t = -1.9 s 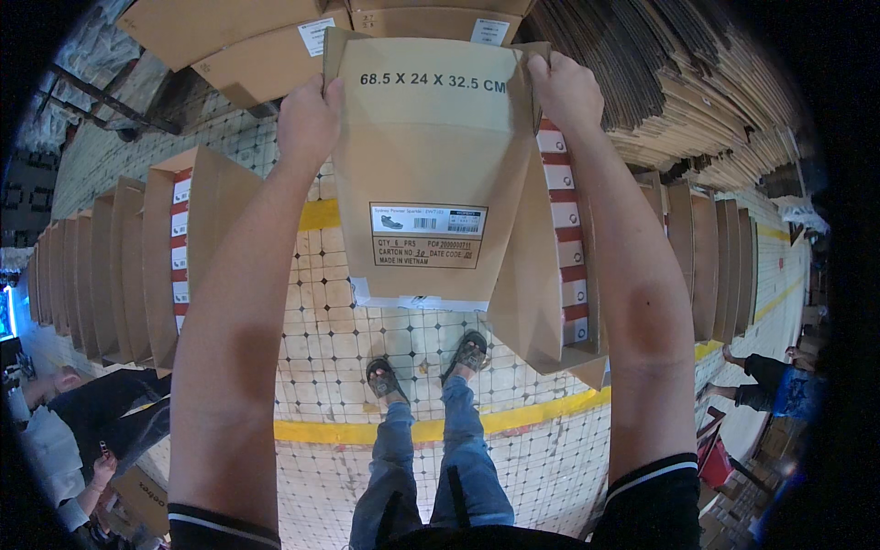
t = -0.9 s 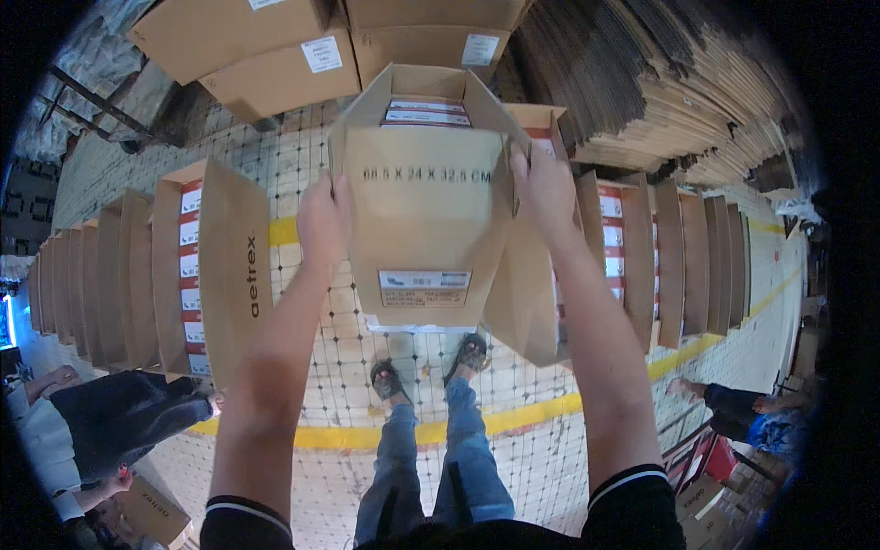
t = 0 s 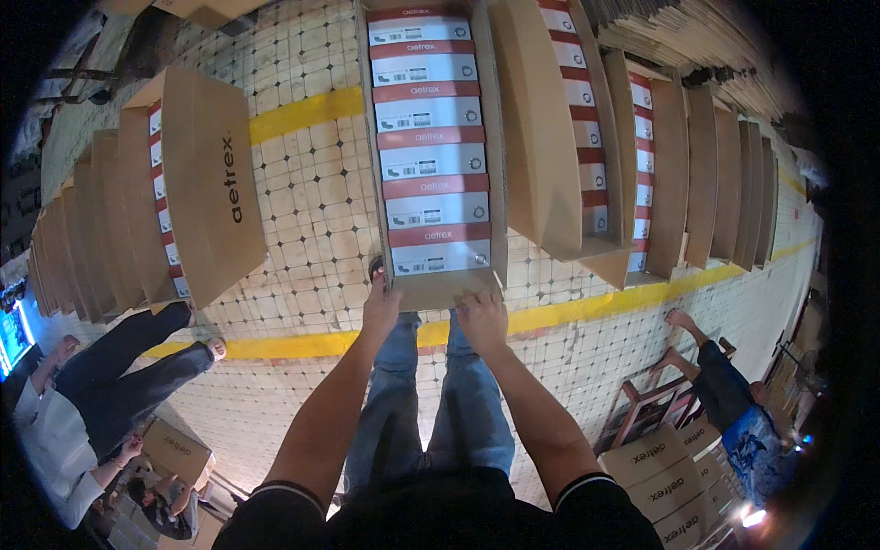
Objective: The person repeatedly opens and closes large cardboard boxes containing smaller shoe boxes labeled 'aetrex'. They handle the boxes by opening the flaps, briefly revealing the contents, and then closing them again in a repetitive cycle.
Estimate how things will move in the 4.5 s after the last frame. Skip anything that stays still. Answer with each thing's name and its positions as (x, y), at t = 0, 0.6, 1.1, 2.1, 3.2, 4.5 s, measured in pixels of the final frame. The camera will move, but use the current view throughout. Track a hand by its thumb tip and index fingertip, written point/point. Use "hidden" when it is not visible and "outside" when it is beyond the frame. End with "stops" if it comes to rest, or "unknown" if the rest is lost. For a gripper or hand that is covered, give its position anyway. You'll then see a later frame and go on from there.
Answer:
open aetrex carton of shoe boxes: (433, 151) (430, 158) (431, 161) (435, 149) (434, 147) (395, 143)
left hand: (401, 289)/(381, 272) (400, 300)/(387, 284) (402, 302)/(385, 283) (404, 307)/(391, 291) (405, 310)/(390, 294) (305, 161)/(301, 169)
right hand: (462, 307)/(466, 298) (489, 269)/(505, 255) (494, 258)/(502, 256) (495, 264)/(502, 261) (494, 268)/(502, 267) (456, 158)/(462, 171)

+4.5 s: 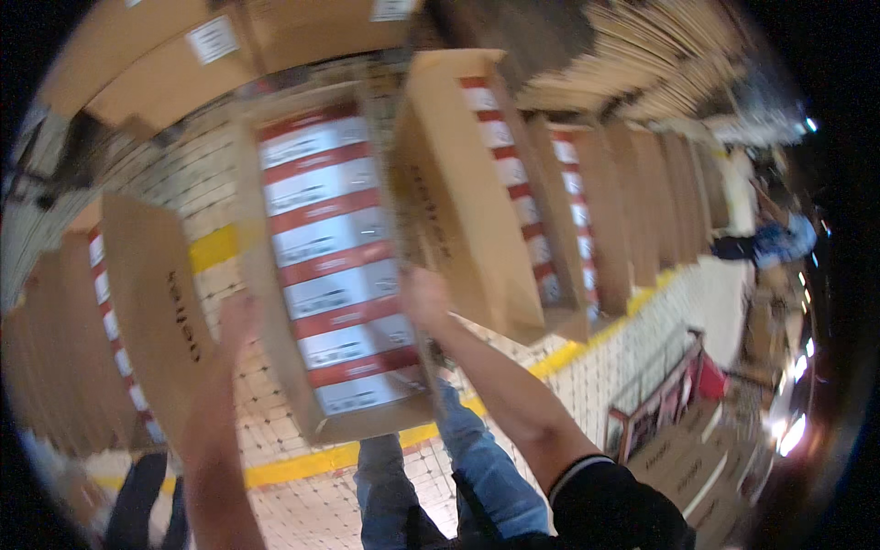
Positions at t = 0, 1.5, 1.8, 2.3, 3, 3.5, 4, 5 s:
open aetrex carton of shoe boxes: (334, 261) (195, 339) stops
open aetrex carton of shoe boxes: (481, 192) (467, 212) (443, 221) (369, 266) (359, 238) (325, 194) (315, 180) (341, 229)
left hand: (252, 301)/(249, 308) (451, 269)/(441, 276) (400, 282)/(386, 292) (365, 412)/(355, 402) (351, 408)/(337, 404) (167, 124)/(165, 148) (157, 99)/(156, 129) (212, 286)/(225, 279)
right hand: (400, 278)/(408, 287) (561, 268)/(562, 267) (533, 302)/(536, 303) (476, 377)/(480, 364) (490, 322)/(499, 341) (406, 49)/(418, 36) (393, 19)/(405, 16) (445, 185)/(453, 142)

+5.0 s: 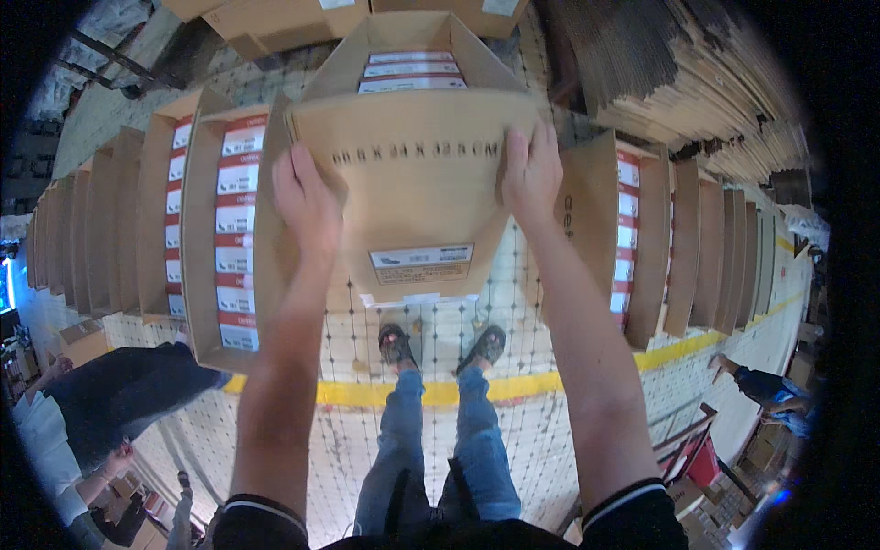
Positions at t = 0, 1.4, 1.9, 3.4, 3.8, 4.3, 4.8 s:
open aetrex carton of shoe boxes: (415, 172) (429, 235) (430, 232) (428, 221) (427, 223) (426, 216) (340, 222)
left hand: (303, 160)/(312, 164) (397, 345)/(389, 350) (398, 348)/(391, 349) (400, 351)/(394, 358) (400, 352)/(394, 359) (386, 277)/(377, 280) (265, 253)/(259, 256)
right hand: (511, 141)/(526, 114) (489, 332)/(498, 323) (490, 334)/(497, 324) (488, 341)/(497, 329) (487, 342)/(498, 330) (478, 277)/(491, 262) (384, 271)/(388, 266)

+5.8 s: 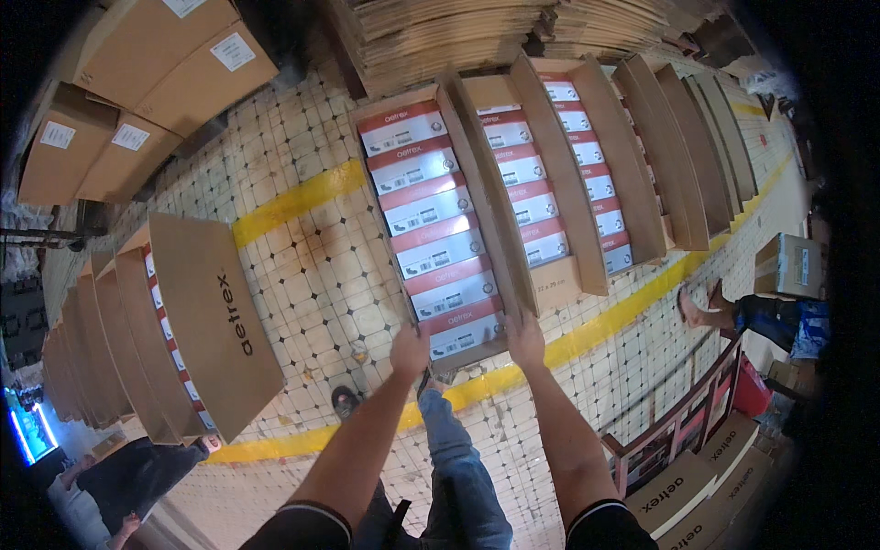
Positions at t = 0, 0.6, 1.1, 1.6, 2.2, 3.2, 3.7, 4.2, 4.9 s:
open aetrex carton of shoe boxes: (433, 231) (394, 250) (334, 286) (279, 248) (272, 204) (281, 257) (339, 294) stops
left hand: (426, 325)/(412, 331) (334, 305)/(331, 314) (340, 415)/(343, 412) (156, 271)/(157, 269) (126, 183)/(126, 187) (225, 372)/(239, 376) (341, 407)/(338, 415) (352, 419)/(347, 420) (351, 419)/(347, 422)
right hand: (510, 319)/(522, 309) (454, 295)/(461, 298) (416, 382)/(426, 378) (216, 182)/(245, 186) (188, 94)/(205, 83) (330, 307)/(346, 296) (412, 385)/(426, 378) (412, 383)/(429, 376) (410, 371)/(434, 380)

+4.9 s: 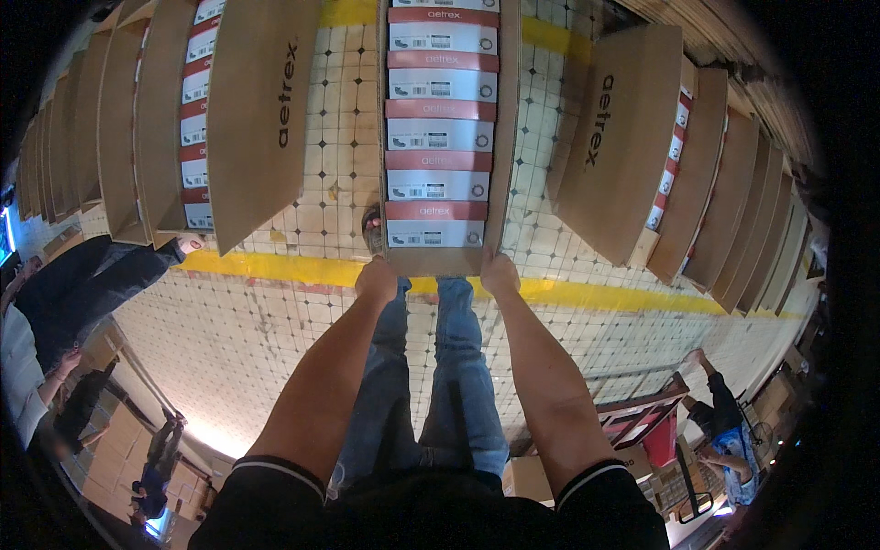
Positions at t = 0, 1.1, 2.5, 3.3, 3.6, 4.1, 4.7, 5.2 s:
open aetrex carton of shoe boxes: (441, 126) (441, 118) (442, 115) (443, 116) (443, 117) (443, 118) (444, 119) (443, 109)
left hand: (389, 266)/(379, 267) (389, 265)/(380, 265) (390, 272)/(381, 273) (393, 276)/(382, 275) (394, 276)/(382, 276) (393, 277)/(383, 277) (395, 272)/(383, 274) (390, 150)/(379, 160)
right hand: (484, 244)/(494, 263) (483, 246)/(492, 263) (482, 252)/(490, 267) (482, 254)/(490, 268) (483, 255)/(491, 269) (481, 255)/(492, 271) (484, 254)/(496, 272) (505, 153)/(512, 159)

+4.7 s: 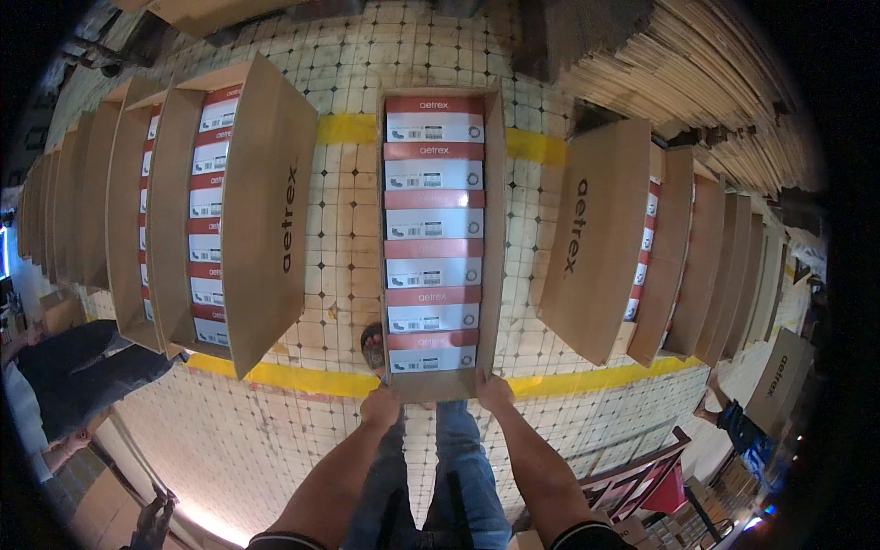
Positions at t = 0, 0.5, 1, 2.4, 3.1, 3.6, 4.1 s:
open aetrex carton of shoe boxes: (435, 245) (435, 242) (352, 230) (347, 235) stops
open aetrex carton of shoe boxes: (609, 245) (609, 245) (609, 245) (618, 254) (584, 270) (544, 257) (559, 248)
left hand: (397, 391)/(385, 392) (390, 287)/(380, 294) (267, 224)/(259, 229) (538, 280)/(516, 289) (554, 321)/(539, 327) (531, 303)/(519, 295) (537, 306)/(526, 294)
right hand: (476, 370)/(488, 382) (492, 282)/(498, 285) (408, 248)/(412, 254) (641, 326)/(646, 325) (623, 354)/(624, 350) (591, 222)/(579, 223) (574, 74)/(562, 74)

